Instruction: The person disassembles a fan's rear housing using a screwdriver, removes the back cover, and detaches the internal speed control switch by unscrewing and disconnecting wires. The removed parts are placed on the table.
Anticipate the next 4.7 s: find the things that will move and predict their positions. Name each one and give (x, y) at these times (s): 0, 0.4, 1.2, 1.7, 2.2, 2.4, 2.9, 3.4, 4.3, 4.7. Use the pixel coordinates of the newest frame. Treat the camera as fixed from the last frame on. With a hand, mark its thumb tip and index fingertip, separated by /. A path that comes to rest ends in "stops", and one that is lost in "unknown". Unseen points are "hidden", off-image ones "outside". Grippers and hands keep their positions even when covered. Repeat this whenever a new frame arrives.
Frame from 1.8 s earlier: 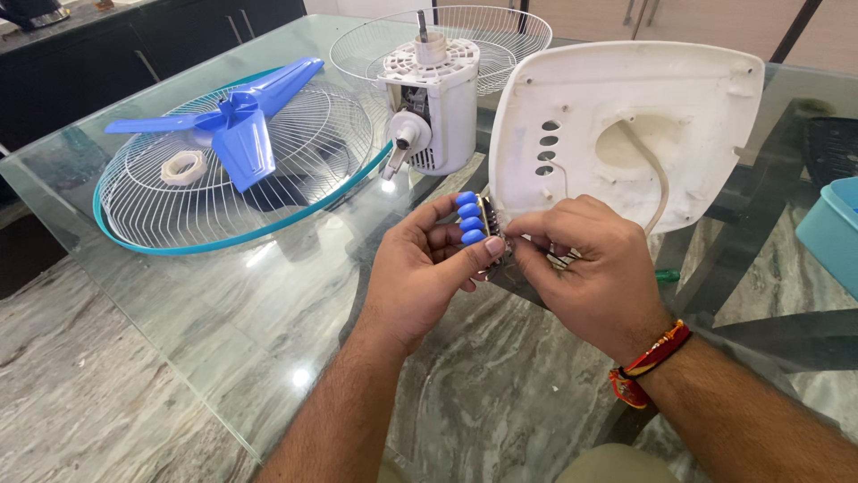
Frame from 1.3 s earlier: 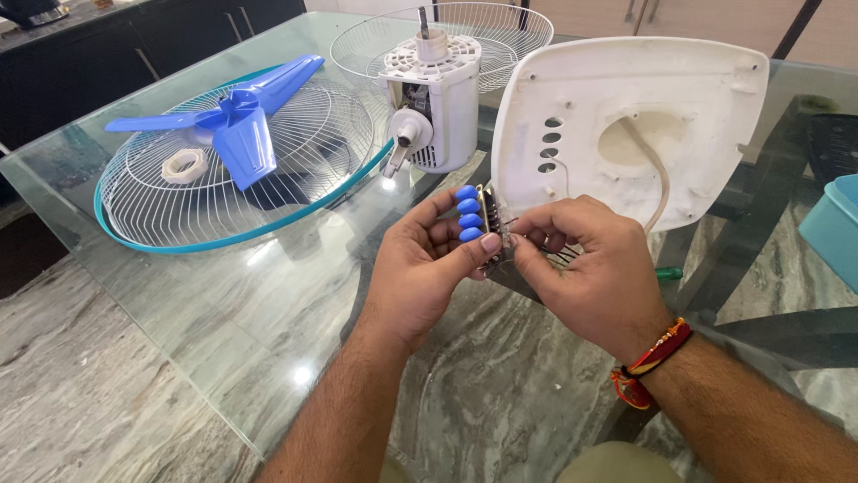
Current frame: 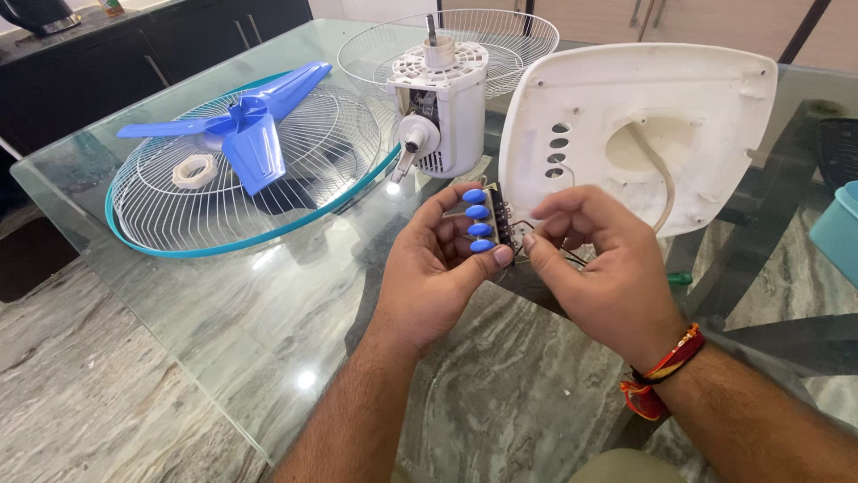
speed control switch with blue buttons: (489, 223) (494, 222) (495, 224) (499, 229) (490, 229) (489, 227) (488, 227) (497, 225) (493, 247) (503, 264)
left hand: (502, 256)/(481, 189) (509, 259)/(485, 184) (510, 261)/(487, 190) (518, 266)/(494, 197) (504, 260)/(493, 193) (499, 257)/(489, 196) (498, 259)/(490, 194) (511, 263)/(490, 188) (505, 265)/(500, 228) (494, 270)/(497, 252)
right hand: (531, 242)/(530, 221) (533, 241)/(520, 230) (532, 246)/(520, 232) (535, 259)/(520, 243) (536, 253)/(529, 235) (533, 250)/(528, 232) (527, 252)/(523, 236) (528, 246)/(526, 232) (525, 256)/(523, 242) (526, 264)/(521, 251)

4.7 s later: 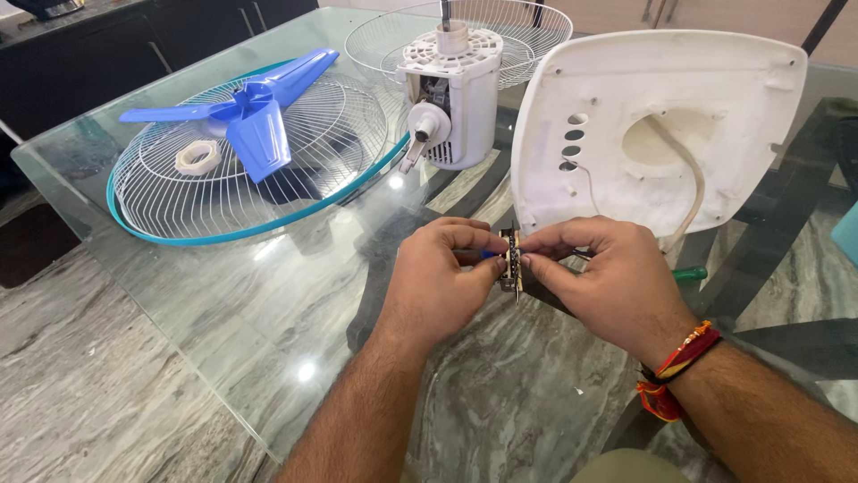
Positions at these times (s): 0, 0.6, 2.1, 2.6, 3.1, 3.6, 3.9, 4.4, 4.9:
left hand: (498, 265)/(502, 247) (497, 264)/(512, 245) (498, 267)/(513, 244) (499, 261)/(506, 250) (493, 243)/(495, 242) (502, 262)/(506, 254) (496, 247)/(496, 246) (496, 244)/(496, 245) (497, 263)/(509, 252)

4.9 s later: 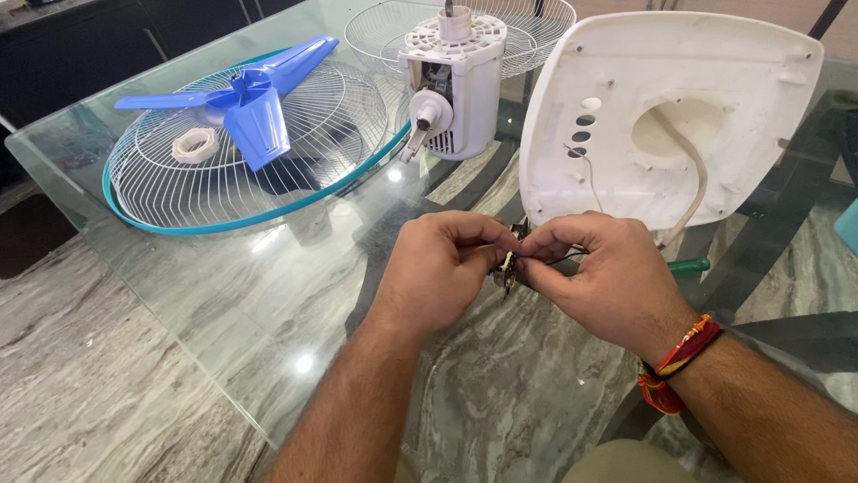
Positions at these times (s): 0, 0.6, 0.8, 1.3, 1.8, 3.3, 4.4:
speed control switch with blue buttons: (509, 259) (512, 253) (510, 252) (510, 253) (517, 245) (498, 247) (485, 246)
left hand: (498, 255)/(510, 243) (496, 242)/(504, 237) (499, 237)/(504, 238) (497, 243)/(496, 242) (503, 235)/(502, 234) (526, 289)/(510, 217) (515, 273)/(478, 212)
right hand: (526, 267)/(524, 250) (528, 264)/(524, 248) (528, 263)/(524, 246) (528, 265)/(524, 247) (525, 264)/(522, 245) (532, 257)/(528, 242) (540, 269)/(546, 260)

